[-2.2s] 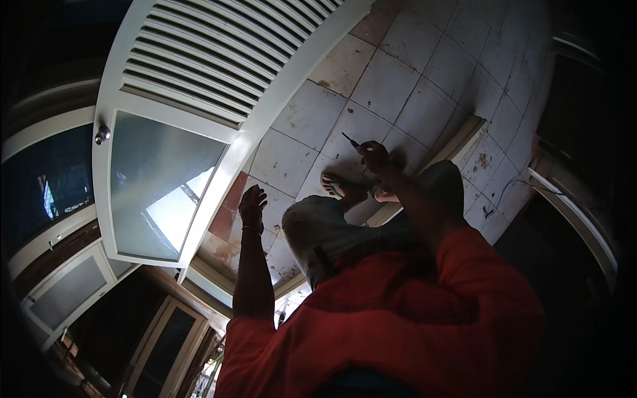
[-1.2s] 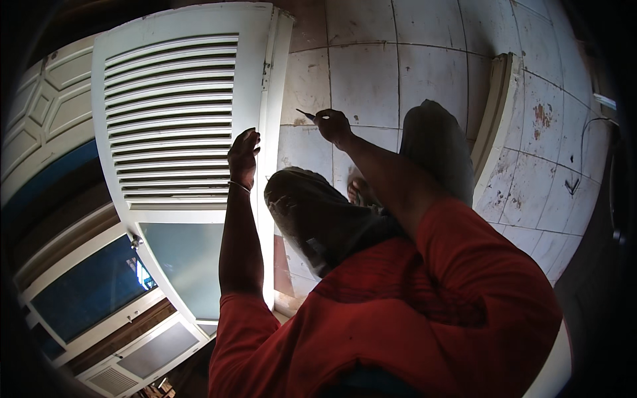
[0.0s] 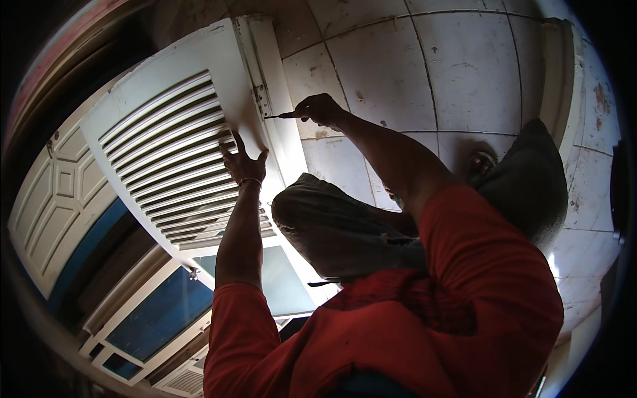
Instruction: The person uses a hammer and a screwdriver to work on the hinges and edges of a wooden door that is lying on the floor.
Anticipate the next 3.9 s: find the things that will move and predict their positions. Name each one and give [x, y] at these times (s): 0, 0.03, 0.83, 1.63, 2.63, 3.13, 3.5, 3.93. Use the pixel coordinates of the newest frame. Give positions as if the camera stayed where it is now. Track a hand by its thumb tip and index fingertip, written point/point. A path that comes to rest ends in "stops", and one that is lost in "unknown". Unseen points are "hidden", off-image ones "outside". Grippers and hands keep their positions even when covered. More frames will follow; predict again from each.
blue-handled screwdriver: [286, 115] [285, 117] [282, 101] [280, 105] [282, 114] [288, 132] [276, 106] [289, 112]
right hand: [297, 114]/[298, 112] [296, 115]/[297, 114] [290, 105]/[293, 104] [284, 109]/[288, 108] [290, 115]/[289, 115] [296, 134]/[297, 132] [285, 114]/[288, 113] [301, 116]/[300, 114]

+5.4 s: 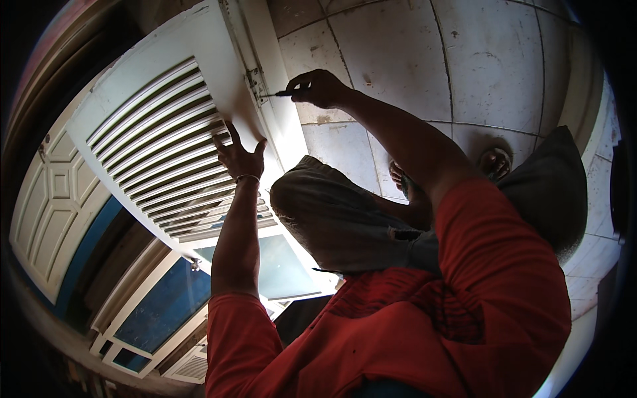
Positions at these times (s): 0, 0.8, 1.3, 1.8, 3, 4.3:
blue-handled screwdriver: [283, 94] [277, 71] [277, 75] [275, 70] [280, 81] [278, 69]
right hand: [293, 97]/[293, 91] [285, 74]/[288, 71] [283, 74]/[280, 76] [290, 76]/[285, 68] [294, 74]/[300, 77] [282, 72]/[288, 69]

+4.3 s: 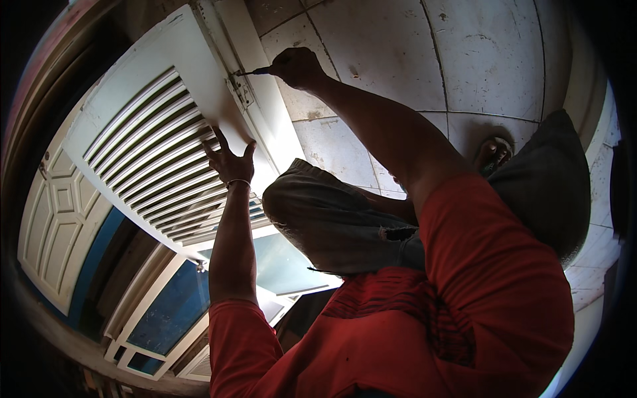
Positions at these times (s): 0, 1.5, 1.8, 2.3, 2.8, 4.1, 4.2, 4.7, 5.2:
blue-handled screwdriver: [260, 71] [256, 72] [250, 79] [249, 75] [276, 82] [265, 89] [273, 78] [357, 79] [357, 79]
right hand: [263, 74]/[270, 69] [264, 84]/[264, 90] [260, 80]/[264, 78] [260, 88]/[262, 80] [289, 76]/[300, 64] [284, 71]/[284, 76] [294, 65]/[294, 69] [393, 120]/[398, 101] [547, 229]/[563, 213]

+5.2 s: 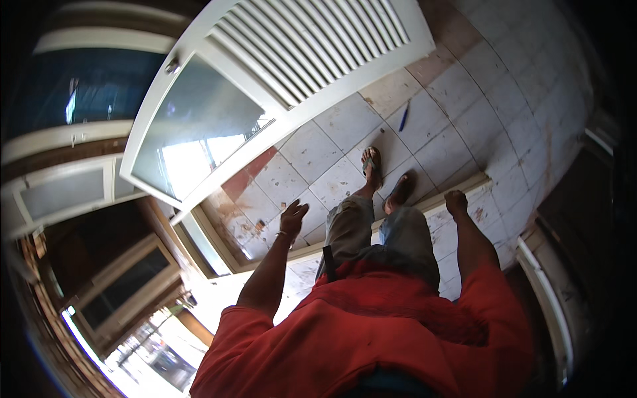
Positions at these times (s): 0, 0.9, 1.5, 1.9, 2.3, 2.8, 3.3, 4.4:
left hand: [308, 213]/[300, 201] [257, 294]/[264, 291] [263, 302]/[273, 302] [215, 286]/[224, 286] [171, 281]/[177, 281] [160, 263]/[166, 263] [153, 248]/[159, 248] [127, 231]/[130, 232]
right hand: [444, 195]/[448, 197] [263, 194]/[266, 189] [196, 203]/[196, 198] [169, 231]/[170, 226] [158, 203]/[161, 201] [146, 193]/[149, 190] [127, 207]/[129, 204] [109, 199]/[111, 198]

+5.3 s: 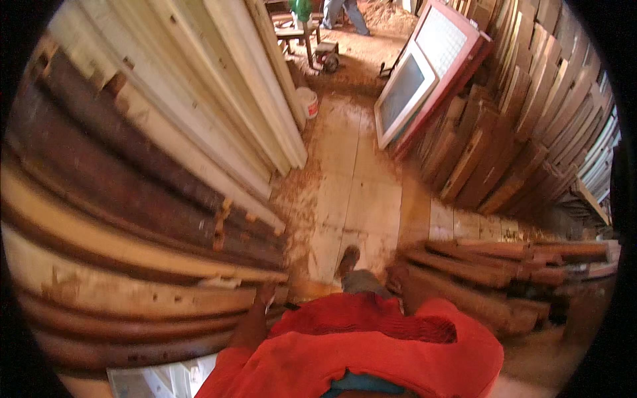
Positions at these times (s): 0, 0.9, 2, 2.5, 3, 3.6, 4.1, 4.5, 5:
left hand: [278, 279]/[275, 273] [304, 133]/[300, 135] [300, 6]/[297, 7] [279, 5]/[272, 7] stops
right hand: [386, 275]/[387, 269] [405, 150]/[406, 151] [347, 37]/[348, 39] [372, 32]/[374, 34] [337, 18]/[339, 21] [298, 5]/[296, 7] [303, 19]/[303, 22] [301, 16]/[303, 19] [322, 3]/[321, 7]

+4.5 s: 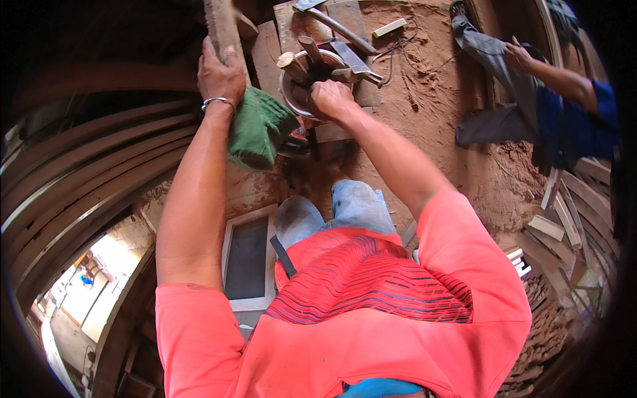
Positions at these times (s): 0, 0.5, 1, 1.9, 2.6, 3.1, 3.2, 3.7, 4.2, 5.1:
dark purple screwdriver handle: hidden [368, 157] [335, 213] [217, 262] [169, 201] [152, 242] [148, 244] [134, 255] [125, 273] [99, 283]
screwdriver shaft with red collar: hidden [357, 127] [313, 199] [191, 259] [179, 244] [167, 253] [164, 255] [144, 262] [132, 277] [104, 282]
left hand: [232, 47]/[209, 36] [231, 42]/[205, 33] [280, 191]/[284, 172] [169, 265]/[168, 255] [181, 249]/[183, 242] [167, 256]/[169, 253] [165, 259]/[166, 256] [143, 262]/[143, 259] [132, 279]/[133, 277] [104, 283]/[104, 282]
right hand: [318, 94]/[319, 98] [370, 168]/[368, 153] [339, 228]/[336, 206] [217, 271]/[221, 255] [167, 205]/[170, 199] [154, 250]/[155, 241] [150, 252]/[150, 244] [135, 260]/[136, 255] [127, 277]/[129, 273] [99, 285]/[100, 282]

